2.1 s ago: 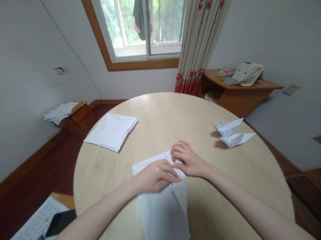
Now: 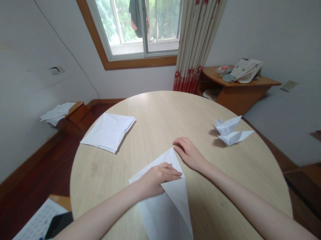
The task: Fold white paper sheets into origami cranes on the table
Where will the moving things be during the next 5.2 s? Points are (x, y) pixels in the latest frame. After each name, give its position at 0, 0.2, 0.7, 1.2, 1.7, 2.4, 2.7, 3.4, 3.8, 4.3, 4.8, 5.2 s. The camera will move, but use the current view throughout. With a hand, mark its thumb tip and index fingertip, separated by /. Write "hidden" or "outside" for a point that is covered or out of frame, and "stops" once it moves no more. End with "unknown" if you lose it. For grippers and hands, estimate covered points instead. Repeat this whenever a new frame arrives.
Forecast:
white square paper sheet: (162, 196) (162, 196) (162, 194) (163, 195) (162, 196) (163, 196) (163, 195) (163, 196) (161, 195) (164, 195) (170, 195) (169, 194)
left hand: (175, 185)/(185, 183) (173, 183)/(182, 184) (174, 178)/(178, 182) (176, 174)/(176, 174) (175, 174)/(174, 166) (175, 174)/(175, 166) (174, 173)/(175, 166) (175, 174)/(175, 166) (173, 172)/(170, 164) (165, 165)/(167, 164) (166, 165)/(166, 165) (170, 176)/(164, 166)
right hand: (176, 145)/(173, 147) (177, 152)/(180, 158) (187, 174)/(197, 176) (191, 175)/(196, 183) (185, 170)/(191, 177) (178, 158)/(186, 164) (176, 153)/(182, 159) (175, 146)/(178, 154) (173, 149)/(174, 153) (171, 154)/(170, 157) (172, 151)/(175, 154) (174, 152)/(172, 154)

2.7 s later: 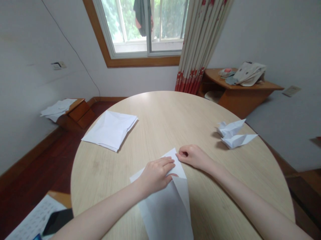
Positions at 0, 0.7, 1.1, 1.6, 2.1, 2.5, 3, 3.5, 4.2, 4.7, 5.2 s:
white square paper sheet: (164, 196) (164, 197) (162, 196) (166, 196) (171, 196) (171, 195) (166, 189) (159, 161) (156, 148) (155, 144) (158, 147)
left hand: (176, 174)/(177, 167) (176, 175)/(176, 167) (175, 173)/(172, 165) (167, 166)/(169, 164) (167, 166)/(167, 166) (171, 177)/(166, 166) (168, 167)/(164, 162) (171, 171)/(174, 163) (167, 165)/(168, 153) (160, 157)/(163, 148) (165, 162)/(166, 151)
right hand: (177, 154)/(184, 160) (177, 147)/(180, 155) (175, 150)/(176, 154) (173, 154)/(172, 158) (174, 151)/(177, 155) (176, 153)/(174, 155) (176, 154)/(165, 151) (179, 146)/(176, 141) (178, 149)/(175, 148) (176, 155)/(176, 157) unknown

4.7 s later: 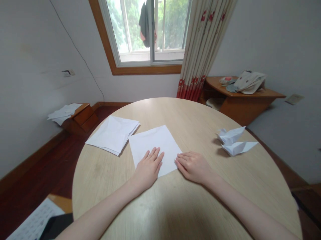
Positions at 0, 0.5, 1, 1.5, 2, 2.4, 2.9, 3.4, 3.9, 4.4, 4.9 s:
white square paper sheet: (156, 149) (159, 153) (164, 156) (163, 154) (164, 153) (165, 151) (163, 148) (163, 146) (165, 145) (167, 145) (171, 147)
left hand: (161, 163)/(164, 154) (165, 167)/(167, 156) (172, 174)/(169, 157) (168, 168)/(164, 154) (167, 168)/(165, 154) (160, 161)/(162, 153) (157, 159)/(161, 151) (166, 170)/(164, 153) (162, 163)/(163, 155) (165, 165)/(166, 159) (163, 160)/(160, 163)

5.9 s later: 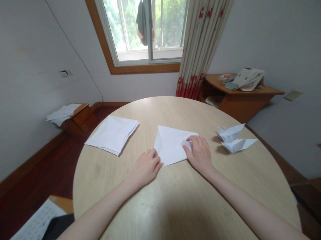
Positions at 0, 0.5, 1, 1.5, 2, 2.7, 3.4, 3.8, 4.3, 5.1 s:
white square paper sheet: (174, 145) (173, 147) (172, 153) (172, 156) (171, 156) (171, 155) (170, 156) (169, 155) (167, 153) (163, 151)
left hand: (162, 163)/(159, 166) (168, 169)/(162, 172) (177, 184)/(171, 188) (173, 190)/(179, 181) (176, 192)/(180, 179) (177, 191)/(180, 178) (176, 188)/(179, 176) (175, 187)/(178, 175) (170, 178)/(177, 172) (170, 175)/(175, 170)
right hand: (186, 144)/(186, 141) (178, 158)/(171, 157) (177, 163)/(176, 164) (177, 162)/(178, 166) (176, 161)/(177, 165) (176, 160)/(176, 164) (176, 160)/(176, 165) (175, 160)/(175, 163) (174, 154)/(168, 146) (177, 158)/(184, 161)

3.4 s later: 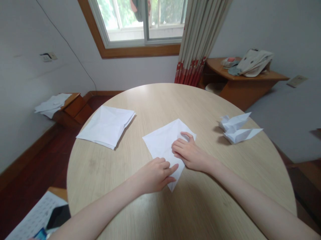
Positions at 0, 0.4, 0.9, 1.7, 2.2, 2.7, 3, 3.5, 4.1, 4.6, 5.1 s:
white square paper sheet: (169, 147) (168, 147) (165, 145) (161, 143) stops
left hand: (175, 180)/(178, 167) (174, 178)/(176, 166) (169, 170)/(176, 164) (169, 168)/(174, 161) stops
right hand: (175, 152)/(175, 156) (174, 151)/(173, 155) (173, 146)/(167, 137) (176, 149)/(183, 153) (178, 151)/(185, 156) (180, 159)/(186, 165) (179, 163)/(187, 171) (179, 173)/(187, 180) (180, 182)/(186, 188) (179, 159)/(191, 164) (179, 159)/(190, 164)

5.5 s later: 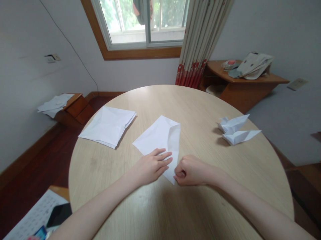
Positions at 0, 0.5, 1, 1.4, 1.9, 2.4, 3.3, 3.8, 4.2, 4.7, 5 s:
left hand: (167, 166)/(173, 161) (167, 167)/(173, 161) (168, 166)/(171, 167) (166, 162)/(167, 165) (170, 169)/(171, 158) (173, 188)/(174, 158) (168, 163)/(168, 166) (163, 154)/(155, 166) (160, 150)/(155, 162) (155, 148)/(153, 153) (159, 151)/(155, 158)
right hand: (178, 176)/(188, 180) (174, 163)/(187, 171) (175, 152)/(170, 149) (170, 154)/(167, 146) (179, 154)/(175, 156) (179, 152)/(174, 153) (176, 158)/(176, 159) (180, 149)/(185, 155) (180, 150)/(186, 156) (182, 143)/(188, 152) (182, 140)/(185, 147)

